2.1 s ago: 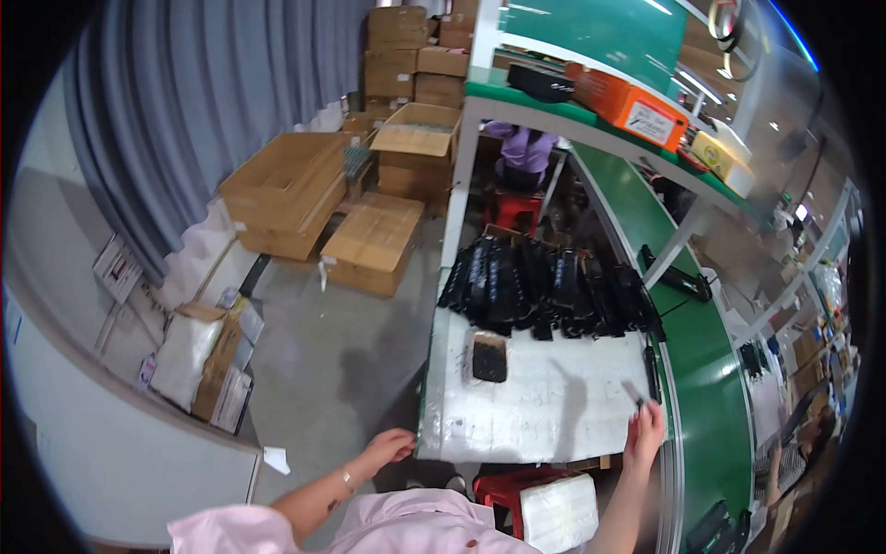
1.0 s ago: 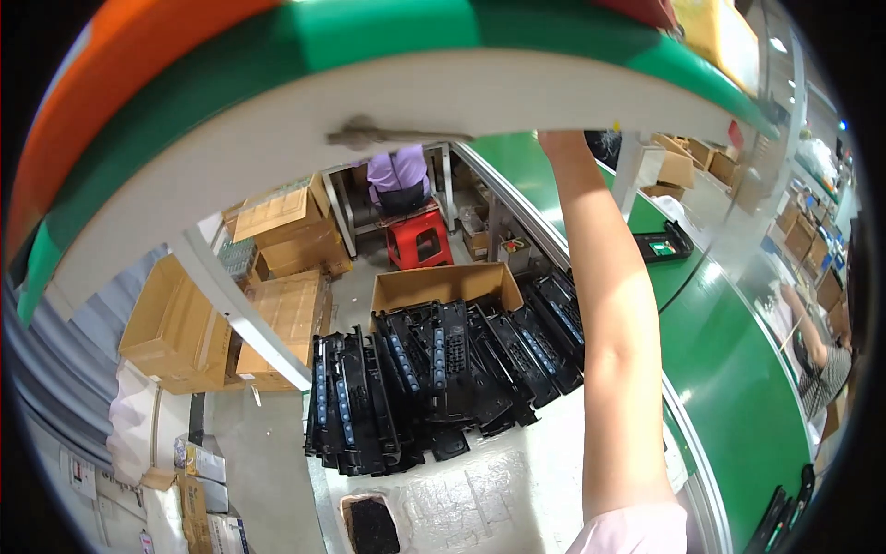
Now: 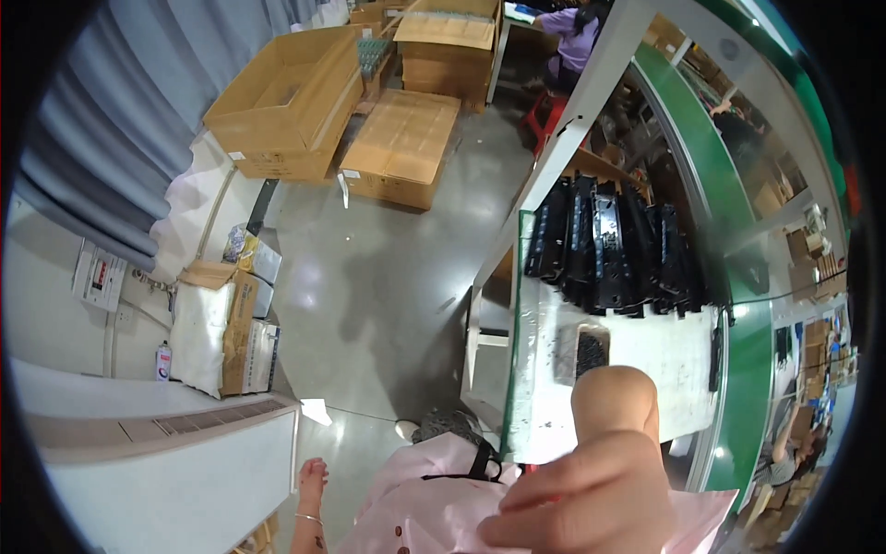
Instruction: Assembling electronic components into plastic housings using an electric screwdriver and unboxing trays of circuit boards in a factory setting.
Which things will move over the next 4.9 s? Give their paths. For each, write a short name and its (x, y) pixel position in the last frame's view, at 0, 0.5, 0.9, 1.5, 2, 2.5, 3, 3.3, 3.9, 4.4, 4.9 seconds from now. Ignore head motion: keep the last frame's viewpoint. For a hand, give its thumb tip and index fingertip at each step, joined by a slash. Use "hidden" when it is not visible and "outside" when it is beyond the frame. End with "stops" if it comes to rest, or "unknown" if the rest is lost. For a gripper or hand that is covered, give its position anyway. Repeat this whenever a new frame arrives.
open cardboard box of empty trays: (284, 104) (284, 104) (284, 104) (284, 104) (279, 101) (272, 127) (281, 212) (302, 274) (261, 281) (264, 315) (273, 369)
left hand: (325, 464)/(326, 461) (295, 368)/(296, 367) (250, 261)/(252, 265) (245, 137)/(248, 156) (263, 136)/(263, 139) (271, 177)/(268, 182) (296, 293)/(297, 300) (330, 348)/(333, 357) (296, 384)/(289, 392) (294, 410)/(282, 413) (482, 462)/(482, 467)
right hand: outside (337, 185)/(330, 177) (354, 192)/(353, 191) (341, 91)/(353, 96) (346, 61)/(347, 67) (322, 110)/(321, 116) (312, 162)/(314, 169) (347, 165)/(350, 172) (352, 206)/(351, 212) (356, 240)/(361, 247) (317, 371)/(325, 366)

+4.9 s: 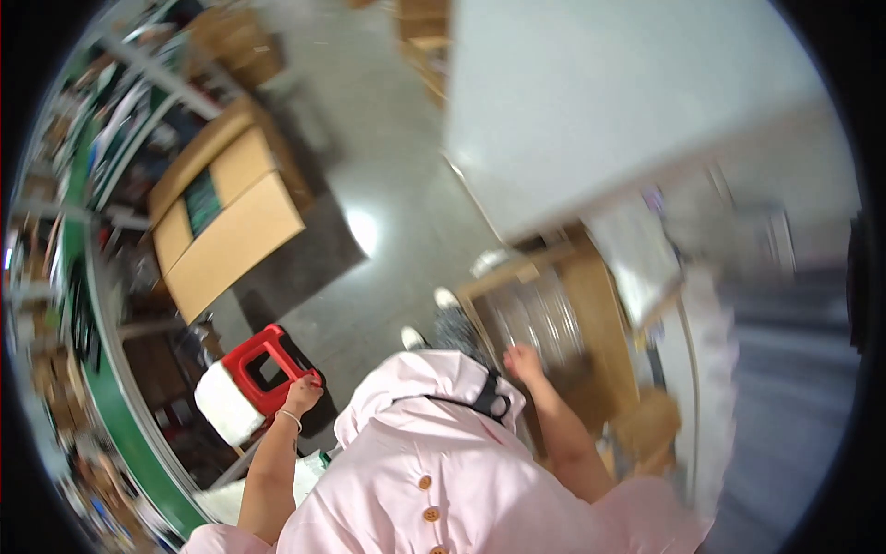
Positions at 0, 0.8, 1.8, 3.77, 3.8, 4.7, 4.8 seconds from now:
open cardboard box of empty trays: (551, 332) hidden (511, 334) stops
cardboard box of circuit boards: (228, 208) (227, 211) (225, 190) (220, 190) (218, 190) (258, 209) (247, 213)
left hand: (325, 387)/(321, 378) (269, 353)/(271, 353) (186, 212)/(184, 208) (145, 281)/(142, 283) (145, 281)/(143, 284) (176, 251)/(179, 262) (170, 251)/(180, 260)
right hand: (511, 349)/(508, 356) (301, 215)/(303, 214) (222, 99)/(220, 89) (271, 122)/(279, 120) (273, 123)/(280, 121) (330, 143)/(337, 155) (318, 138)/(329, 143)

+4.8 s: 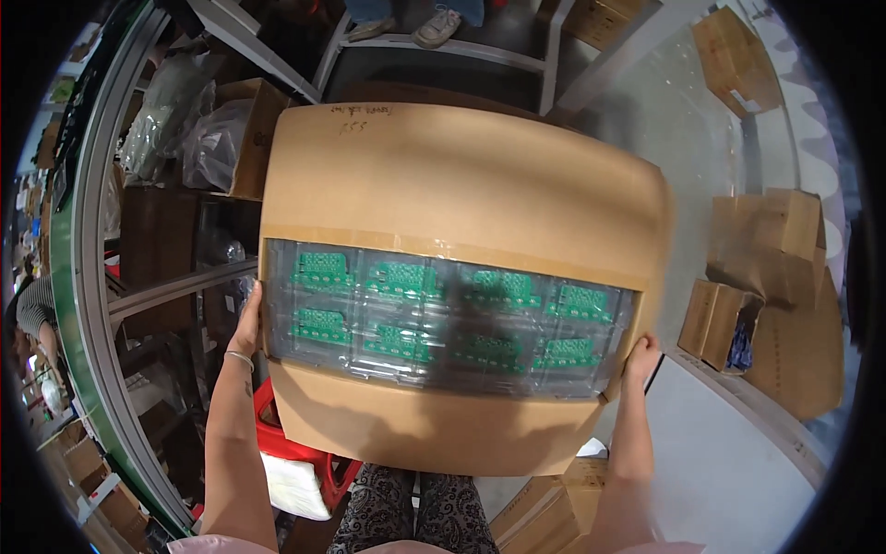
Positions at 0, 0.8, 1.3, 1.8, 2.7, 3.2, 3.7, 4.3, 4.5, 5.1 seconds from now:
cardboard box of circuit boards: (457, 294) (457, 252) (450, 253) (453, 239) (457, 250) (460, 254) (464, 246) (464, 240) (476, 230) (473, 234)
left hand: (267, 280)/(278, 282) (298, 136)/(281, 102) (305, 103)/(277, 65) (281, 95)/(286, 86) (273, 133)/(285, 132) (281, 143)/(279, 141) (308, 116)/(307, 105) (327, 81)/(327, 82) (300, 109)/(297, 95) (306, 104)/(294, 101)
right hand: (641, 329)/(637, 332) (661, 138)/(690, 118) (675, 145)/(672, 152) (684, 141)/(686, 140) (646, 135)/(646, 150) (645, 136)/(646, 154) (659, 153)/(654, 166) (668, 167)/(670, 179) (681, 207)/(697, 202) (678, 252)/(680, 252)

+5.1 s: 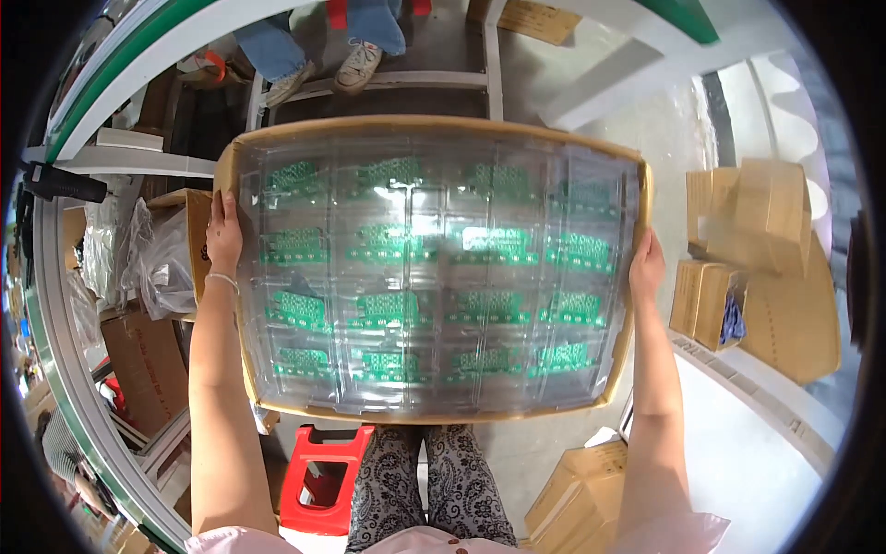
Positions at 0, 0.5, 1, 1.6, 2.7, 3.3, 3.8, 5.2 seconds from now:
clear plastic cover tray: (436, 270) (429, 266) (430, 299) (573, 497) (616, 540) (605, 482) (587, 458) hidden
left hand: (228, 192)/(217, 189) (360, 343)/(349, 316) (297, 391)/(301, 383) outside (643, 538)/(644, 537) (629, 481)/(630, 481) (598, 467)/(600, 465) (530, 538)/(522, 527)
right hand: (648, 232)/(649, 228) (477, 289)/(480, 274) (495, 329)/(504, 320) outside outside (611, 512)/(617, 507) (577, 492)/(578, 486) (635, 457)/(639, 449)

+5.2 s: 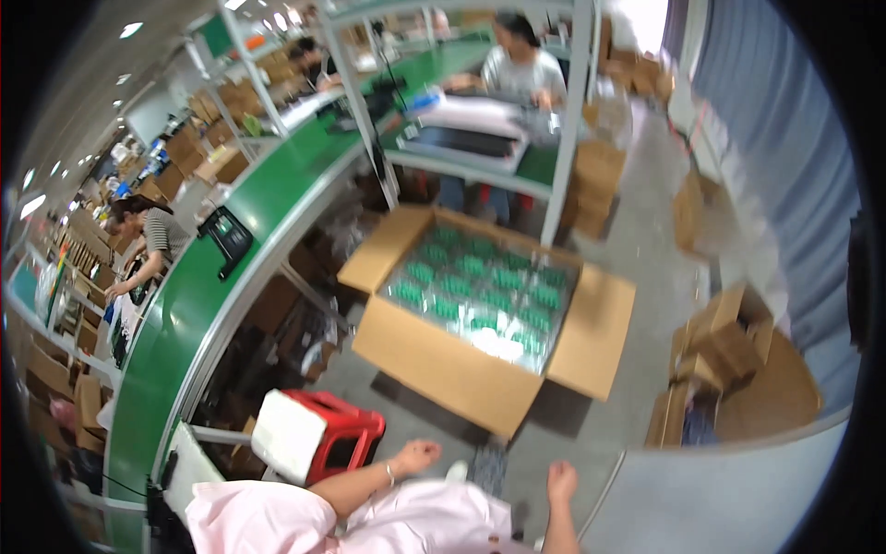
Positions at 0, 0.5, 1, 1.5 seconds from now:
cardboard box of circuit boards: (478, 307) (478, 307) (489, 294) (492, 287)
left hand: (439, 449)/(438, 446) (442, 389)/(445, 382) (461, 341)/(476, 322) (480, 309)/(485, 306)
right hand: (551, 467)/(557, 463) (509, 407)/(508, 408) (496, 378)/(499, 377) (527, 339)/(527, 333)

